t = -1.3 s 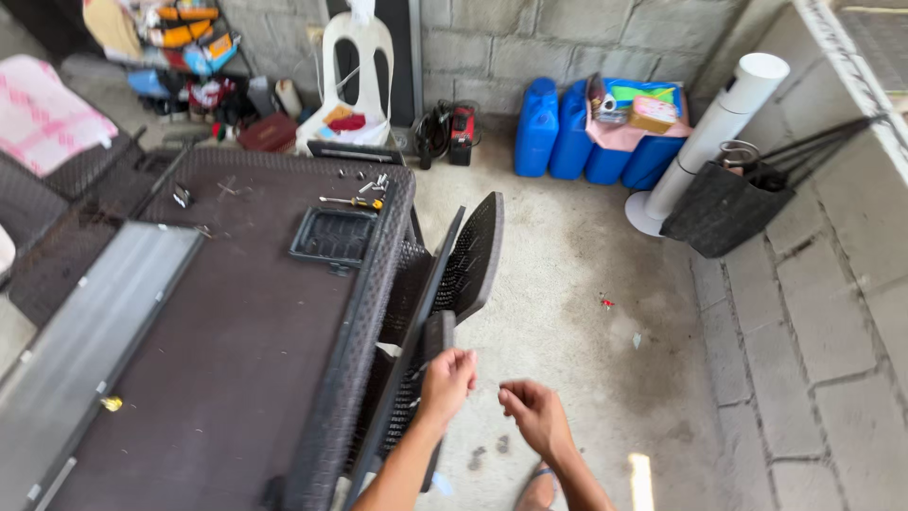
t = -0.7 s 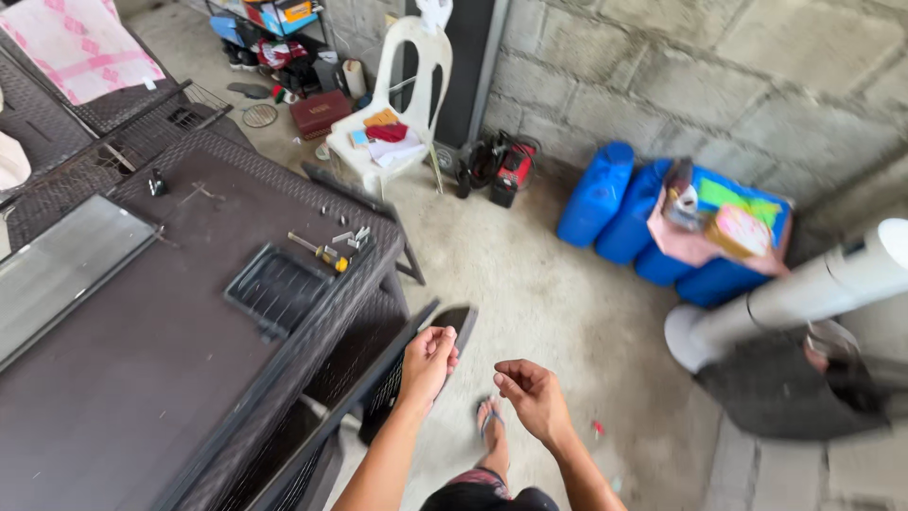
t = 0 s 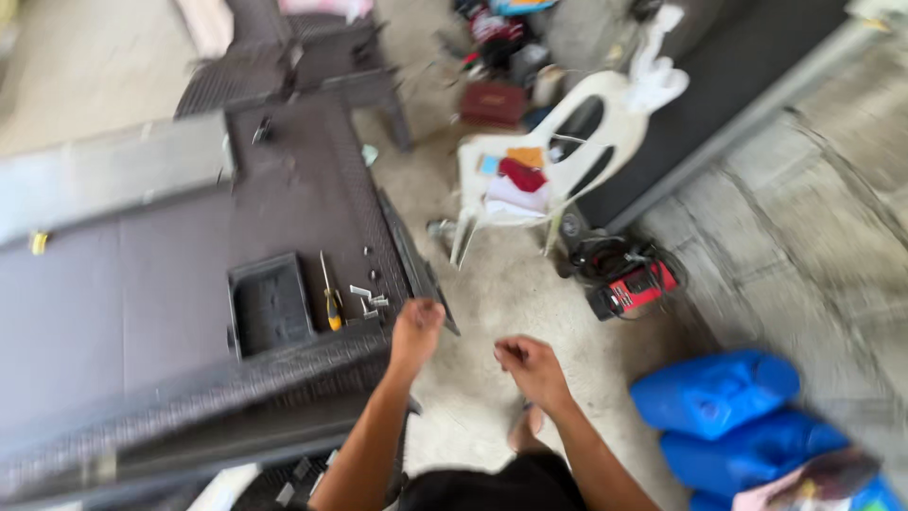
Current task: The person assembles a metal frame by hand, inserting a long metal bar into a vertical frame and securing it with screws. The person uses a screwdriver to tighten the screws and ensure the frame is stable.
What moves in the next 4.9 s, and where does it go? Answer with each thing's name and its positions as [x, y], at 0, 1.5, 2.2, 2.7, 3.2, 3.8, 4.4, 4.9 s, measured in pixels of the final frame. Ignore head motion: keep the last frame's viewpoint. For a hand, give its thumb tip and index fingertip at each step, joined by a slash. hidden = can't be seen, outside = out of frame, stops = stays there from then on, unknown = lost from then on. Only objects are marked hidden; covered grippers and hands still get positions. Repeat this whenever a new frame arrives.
black metal frame panel: [414, 261] [444, 244] [475, 311] [457, 280] [431, 202] [435, 198] [420, 210] [405, 209]
left hand: [442, 309]/[435, 305] [449, 193]/[436, 211] [543, 334]/[525, 366] [461, 126]/[410, 145] [450, 185]/[441, 194] [456, 219]/[443, 218] [437, 249]/[427, 256] [414, 252]/[407, 261]
right hand: [497, 352]/[496, 348] [455, 196]/[439, 188] [449, 232]/[430, 237] [459, 268]/[450, 269] [478, 267]/[476, 271] [428, 147]/[420, 144] [417, 167]/[413, 167] [404, 182]/[403, 181]

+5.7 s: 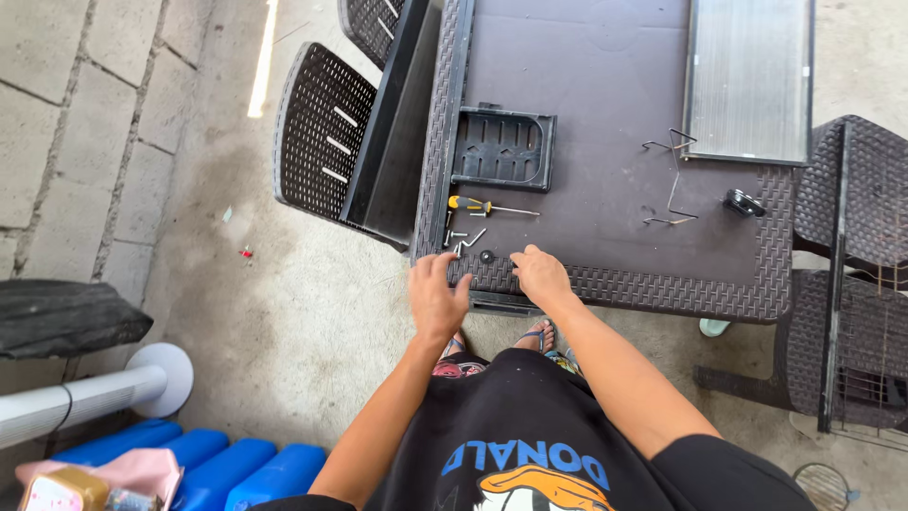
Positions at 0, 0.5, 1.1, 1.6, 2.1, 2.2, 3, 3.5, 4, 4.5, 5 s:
round black screw-in foot: [541, 266] [563, 268] [566, 288] stops
left hand: [467, 279]/[453, 258] [536, 283]/[532, 284] [585, 294]/[578, 277] [580, 296]/[575, 280] [579, 292]/[575, 288] [577, 291]/[572, 289] [577, 292]/[573, 290] [579, 291]/[573, 293] [576, 290]/[574, 290] stops
right hand: [516, 271]/[513, 258] [572, 264]/[573, 264] [586, 310]/[589, 285] [583, 311]/[586, 289] [581, 302]/[590, 286] [582, 308]/[593, 283] [584, 308]/[598, 288] [590, 312]/[594, 280] [585, 304]/[585, 284] [585, 305]/[603, 295] [588, 308]/[594, 277]

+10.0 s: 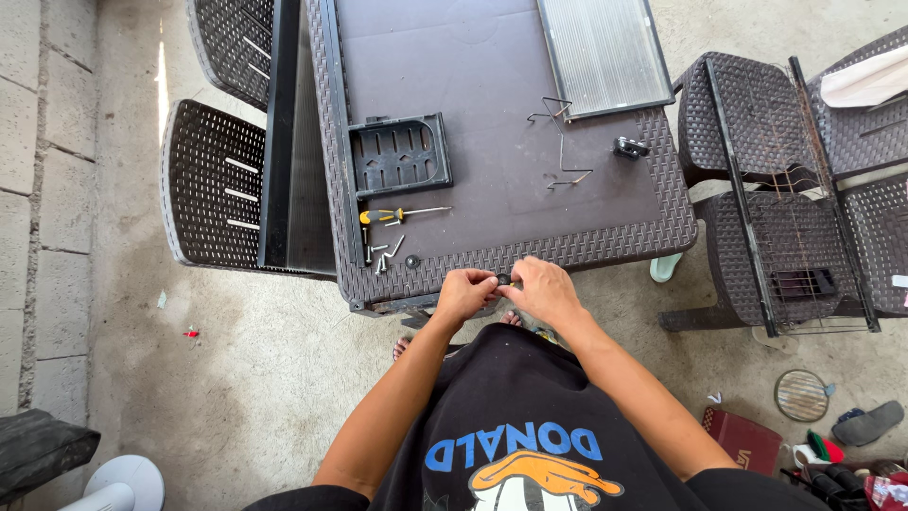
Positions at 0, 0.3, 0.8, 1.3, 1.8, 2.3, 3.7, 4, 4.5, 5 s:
left hand: [494, 280]/[495, 279] [492, 279]/[494, 279] [491, 278]/[492, 278] [494, 284]/[495, 282] [496, 284]/[495, 285] [497, 284]/[495, 286] [499, 290]/[496, 288] [498, 291]/[495, 286] [499, 284]/[498, 279] [455, 266]/[449, 261]

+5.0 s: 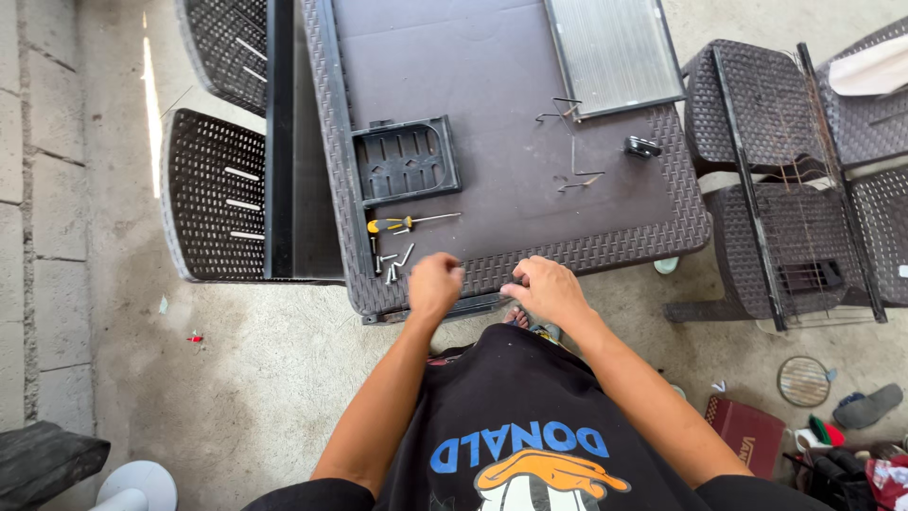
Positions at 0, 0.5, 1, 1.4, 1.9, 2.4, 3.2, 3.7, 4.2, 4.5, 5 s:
round black screw-in foot: [516, 285] [486, 285] [477, 290] [469, 294] stops
round black screw-in foot: [408, 277] [395, 288] [381, 299] [346, 316] [357, 313] stops
left hand: [462, 268]/[456, 263] [440, 270]/[433, 270] [380, 301]/[388, 303] [339, 312]/[344, 313] [358, 315]/[358, 316] stops
right hand: [505, 291]/[519, 279] [479, 290]/[485, 278] [386, 309]/[376, 290] [357, 323]/[343, 307] [357, 324]/[348, 308] [355, 324]/[347, 308] [352, 326]/[357, 306] [353, 329]/[349, 298] [354, 323]/[343, 306] [353, 326]/[340, 302] [354, 319]/[342, 304]

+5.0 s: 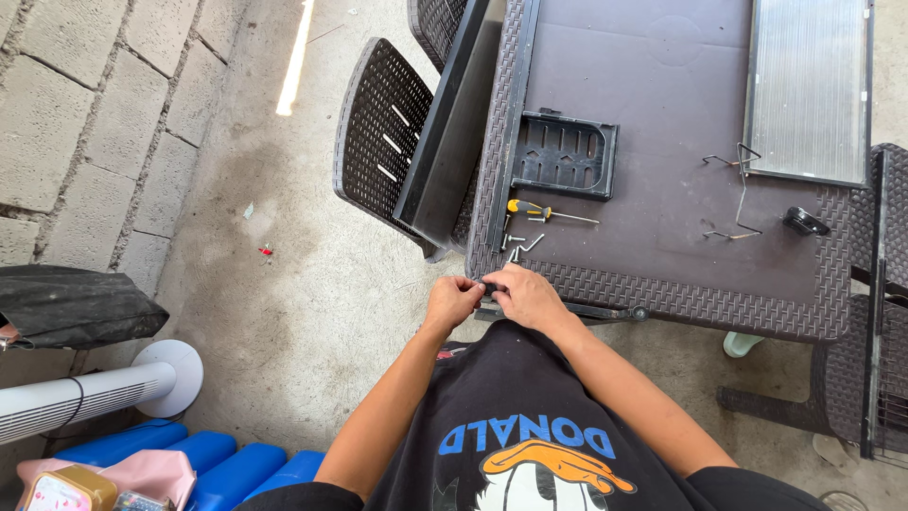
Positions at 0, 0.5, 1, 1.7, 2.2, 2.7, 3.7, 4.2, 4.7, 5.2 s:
right hand: [492, 295]/[485, 277] [486, 300]/[502, 288] [489, 296]/[496, 272] [489, 302]/[505, 290] [489, 300]/[489, 274] [489, 297]/[486, 281] [487, 299]/[501, 282] [492, 299]/[492, 275] [489, 298]/[486, 281] [490, 299]/[510, 296]

